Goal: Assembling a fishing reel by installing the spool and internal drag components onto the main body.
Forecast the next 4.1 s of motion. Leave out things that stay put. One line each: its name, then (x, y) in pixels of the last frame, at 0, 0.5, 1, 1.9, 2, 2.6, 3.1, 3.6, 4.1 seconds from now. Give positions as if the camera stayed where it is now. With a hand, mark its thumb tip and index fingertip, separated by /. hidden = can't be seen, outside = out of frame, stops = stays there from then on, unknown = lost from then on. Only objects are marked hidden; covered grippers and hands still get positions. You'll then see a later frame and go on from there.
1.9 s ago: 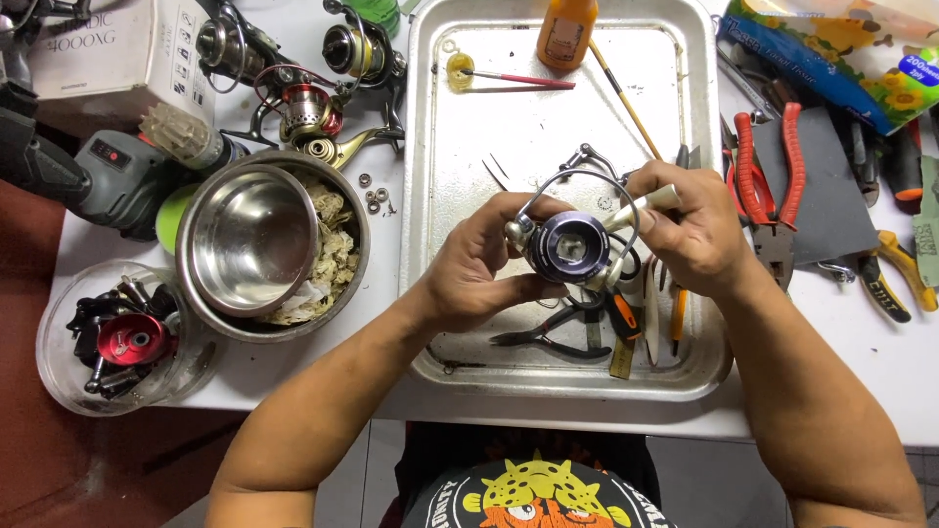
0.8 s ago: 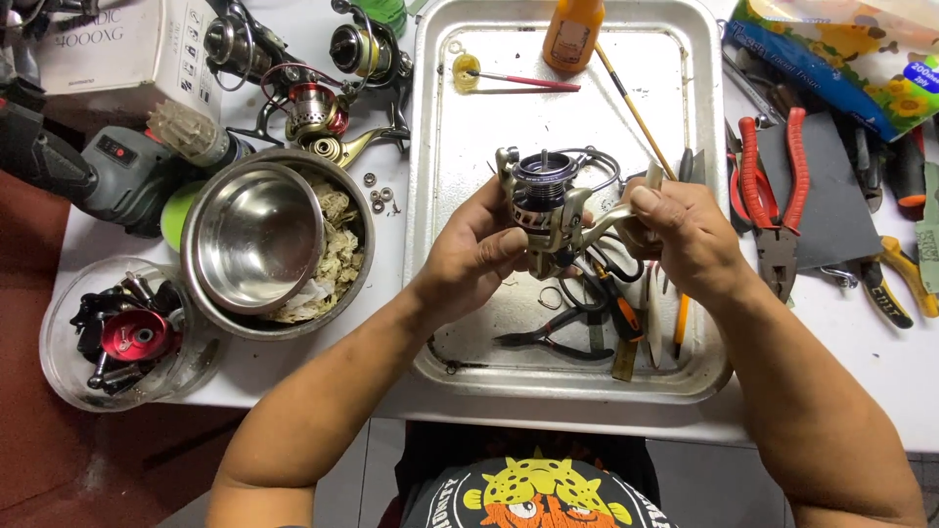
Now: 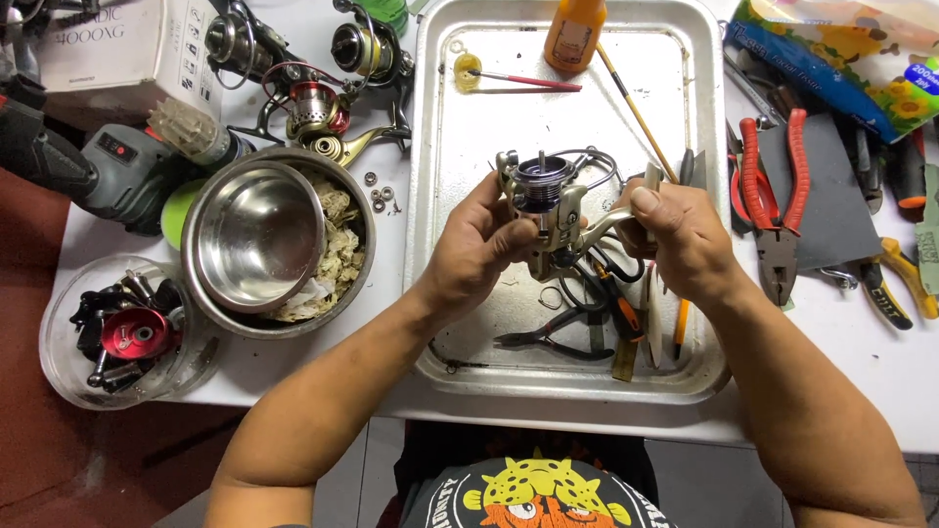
silver spinning reel body: (556, 241) (561, 242) (562, 247) (544, 242) (544, 241) (525, 232) (547, 265) (551, 249) (541, 242)
purple and silver spool: (540, 188) (555, 197) (554, 201) (536, 188) (538, 187) (529, 175) (591, 256) (595, 249) (587, 244)
left hand: (531, 227)/(548, 177) (491, 199)/(535, 169) (508, 207)/(543, 169) (519, 224)/(534, 169) (517, 223)/(534, 172) (478, 195)/(516, 166) (584, 298)/(576, 222) (574, 266)/(585, 215) (565, 259)/(562, 201)
right hand: (639, 188)/(631, 243) (650, 196)/(635, 243) (653, 197)/(634, 241) (623, 195)/(610, 247) (622, 194)/(610, 246) (596, 206)/(588, 261) (611, 298)/(598, 216) (595, 262)/(595, 221) (601, 267)/(591, 205)

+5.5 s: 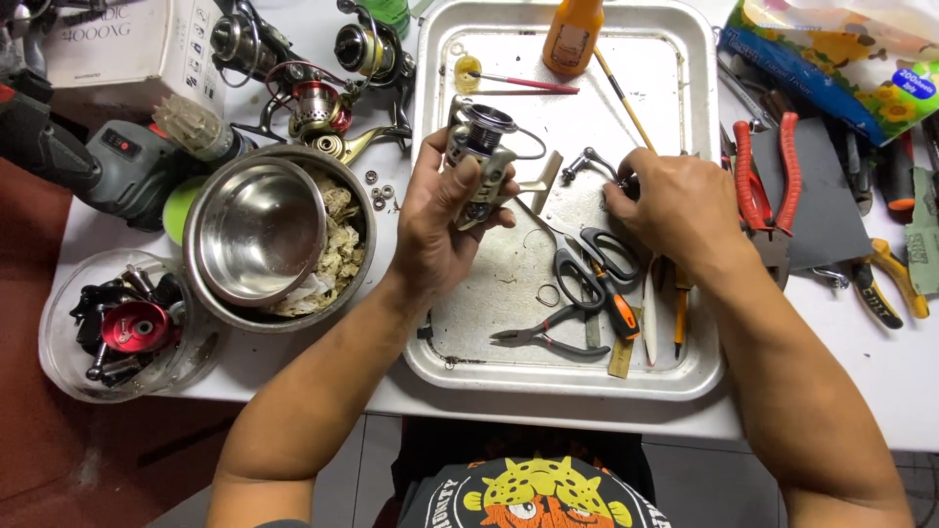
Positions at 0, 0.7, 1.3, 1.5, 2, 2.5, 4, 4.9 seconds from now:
silver spinning reel body: (478, 185) (512, 199) (300, 203) (201, 277) (208, 342) (314, 292) (527, 243) (524, 242)
purple and silver spool: (481, 132) (531, 160) (264, 108) (162, 203) (175, 286) (302, 237) (568, 223) (560, 223)
reel crank handle with black knob: (605, 167) (504, 223) (340, 312) (259, 371) (249, 417) (329, 370) (513, 309) hidden
left hand: (464, 163)/(471, 132) (555, 238)/(506, 153) (190, 203)/(252, 126) (90, 288)/(186, 200) (123, 346)/(169, 290) (249, 277)/(262, 213) (537, 249)/(533, 196) (545, 262)/(519, 194)
right hand: (611, 190)/(632, 180) (540, 258)/(550, 247) (628, 247)/(597, 239) (642, 239)/(600, 224) (662, 190)/(636, 170) (615, 207)/(617, 199) (608, 217)/(611, 220) (589, 223)/(592, 204)

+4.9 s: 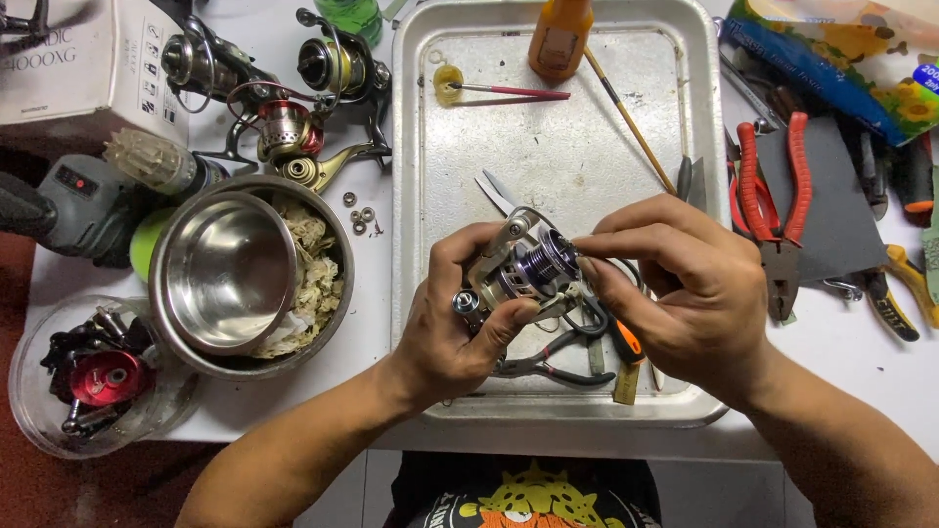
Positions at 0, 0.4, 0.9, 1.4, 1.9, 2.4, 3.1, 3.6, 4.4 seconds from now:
silver spinning reel body: (506, 286) (503, 290) (505, 306) (517, 309) (517, 328) (523, 340) (525, 350) (518, 347) (519, 342)
purple and silver spool: (544, 264) (544, 267) (554, 291) (557, 312) (559, 336) (568, 358) (571, 372) (568, 367) (561, 360)
left hand: (529, 310)/(499, 230) (535, 319)/(497, 238) (536, 349)/(505, 271) (522, 351)/(513, 276) (523, 365)/(518, 293) (521, 380)/(527, 310) (519, 385)/(533, 318) (517, 384)/(526, 313) (514, 374)/(528, 309)
right hand: (576, 267)/(579, 245) (581, 270)/(582, 251) (584, 304)/(599, 292) (585, 336)/(591, 300) (591, 365)/(586, 317) (599, 380)/(586, 358) (600, 396)/(592, 370) (604, 394)/(596, 359) (589, 392)/(584, 360)

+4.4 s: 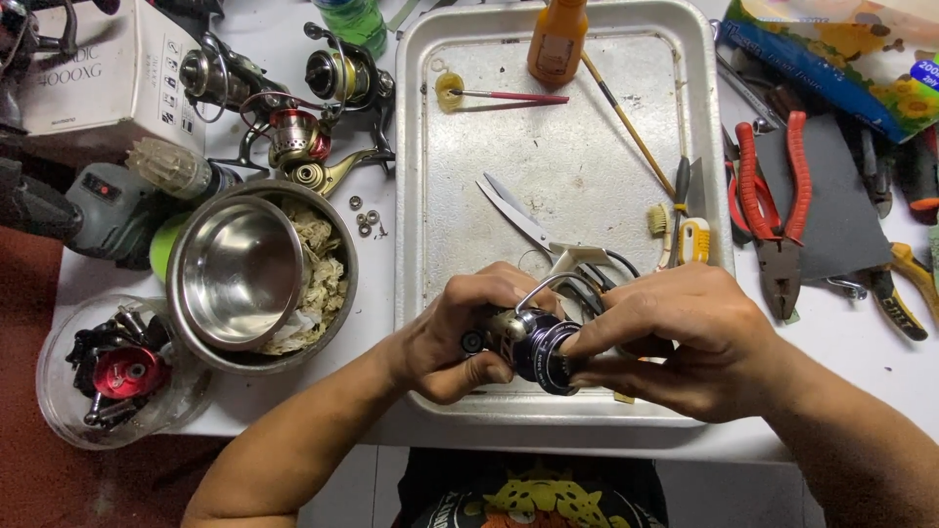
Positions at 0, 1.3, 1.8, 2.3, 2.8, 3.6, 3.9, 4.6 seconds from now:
silver spinning reel body: (505, 333) (493, 277) (495, 260) (502, 260) (458, 268) stops
purple and silver spool: (549, 352) (545, 259) (640, 188) (595, 219) (555, 271) (515, 255) (500, 268) (535, 338)
left hand: (504, 366)/(516, 303) (510, 281)/(509, 231) (514, 274)/(505, 224) (531, 267)/(526, 236) (555, 307)/(543, 225) (538, 286)/(511, 225) (507, 309)/(501, 234) (537, 310)/(524, 321)
right hand: (576, 383)/(569, 351) (612, 237)/(597, 254) (672, 159)/(651, 177) (592, 172)/(601, 235) (563, 216)/(559, 275) (623, 216)/(572, 141) (597, 227)/(575, 137) (571, 309)/(567, 171)

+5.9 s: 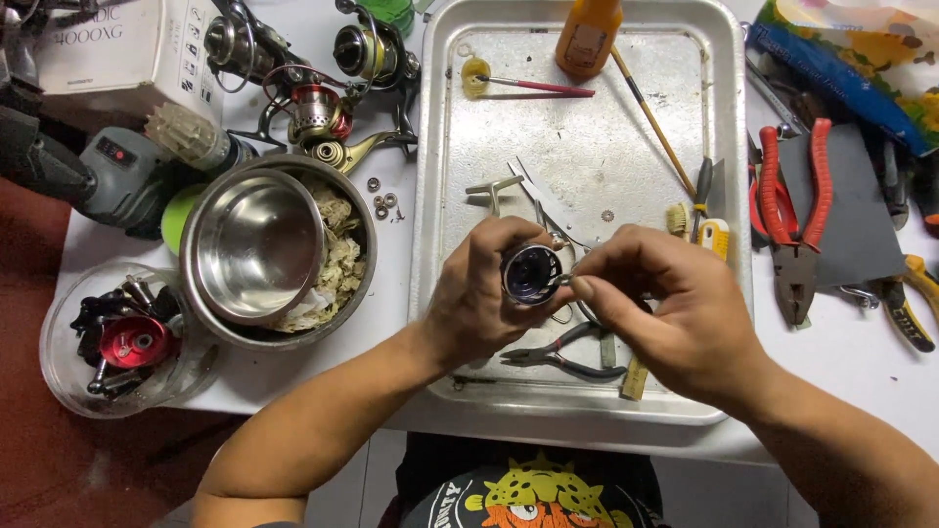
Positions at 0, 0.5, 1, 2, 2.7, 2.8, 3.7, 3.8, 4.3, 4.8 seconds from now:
purple and silver spool: (531, 274) (551, 285) (556, 291) (550, 290) (535, 278) (524, 269) (512, 254) (511, 255) (542, 279) (541, 284)
small round metal washer: (607, 216) (607, 216) (607, 216) (607, 216) (607, 216) (607, 216) (606, 215) (606, 214) (562, 266) (580, 244)
small toothed click gear: (565, 279) hidden hidden (563, 279) (635, 204) (650, 190) hidden hidden hidden hidden
left hand: (573, 296)/(533, 235) (576, 305)/(562, 252) (577, 304)/(569, 258) (582, 321)/(561, 263) (574, 305)/(540, 250) (564, 296)/(527, 243) (555, 272)/(524, 223) (554, 273)/(526, 224) (572, 294)/(547, 250) (573, 302)/(555, 255)
right hand: (576, 290)/(575, 284) (563, 294)/(568, 277) (567, 289)/(574, 276) (569, 295)/(577, 271) (641, 207)/(652, 203) (659, 188)/(672, 186) (615, 218)/(620, 206) (615, 221)/(618, 209) (566, 278)/(569, 264) (553, 281)/(555, 263)

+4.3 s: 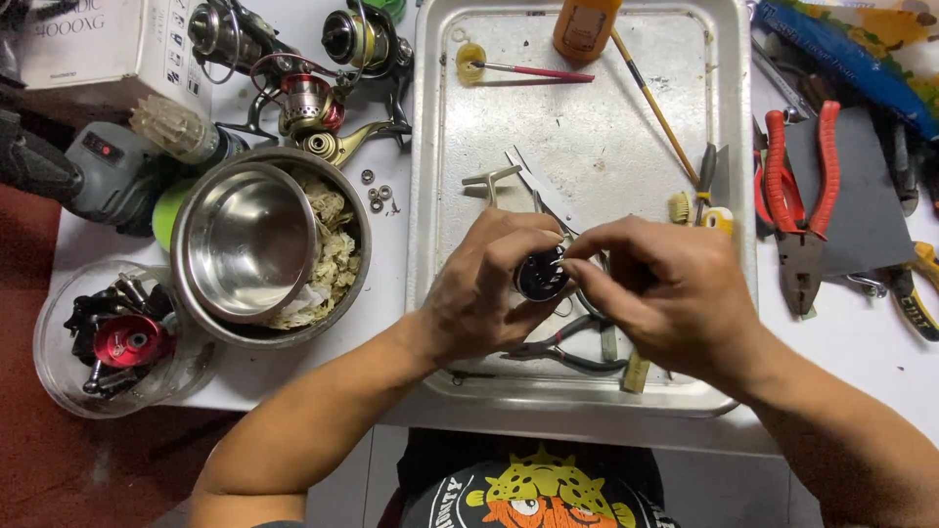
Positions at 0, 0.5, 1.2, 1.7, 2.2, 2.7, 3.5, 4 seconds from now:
silver spinning reel body: (491, 202) (491, 202) (491, 202) (491, 202) (491, 202) (491, 202) (538, 273) (540, 270)
purple and silver spool: (541, 273) (541, 278) (498, 256) (482, 231) (502, 243) (587, 210) (629, 237) (613, 246)
small round metal washer: (562, 260) (580, 237) (606, 205) hidden hidden hidden hidden hidden
left hand: (573, 288)/(546, 244) (573, 296)/(555, 249) (535, 267)/(516, 219) (523, 245)/(491, 188) (507, 289)/(521, 197) (559, 315)/(539, 171) (547, 301)/(545, 247) (545, 297)/(537, 252)
right hand: (567, 272)/(570, 257) (553, 275)/(555, 257) (613, 200)/(615, 207) (623, 192)/(622, 211) (562, 282)/(544, 226) (599, 254)/(589, 211) (650, 245)/(611, 235) (627, 256)/(598, 245)

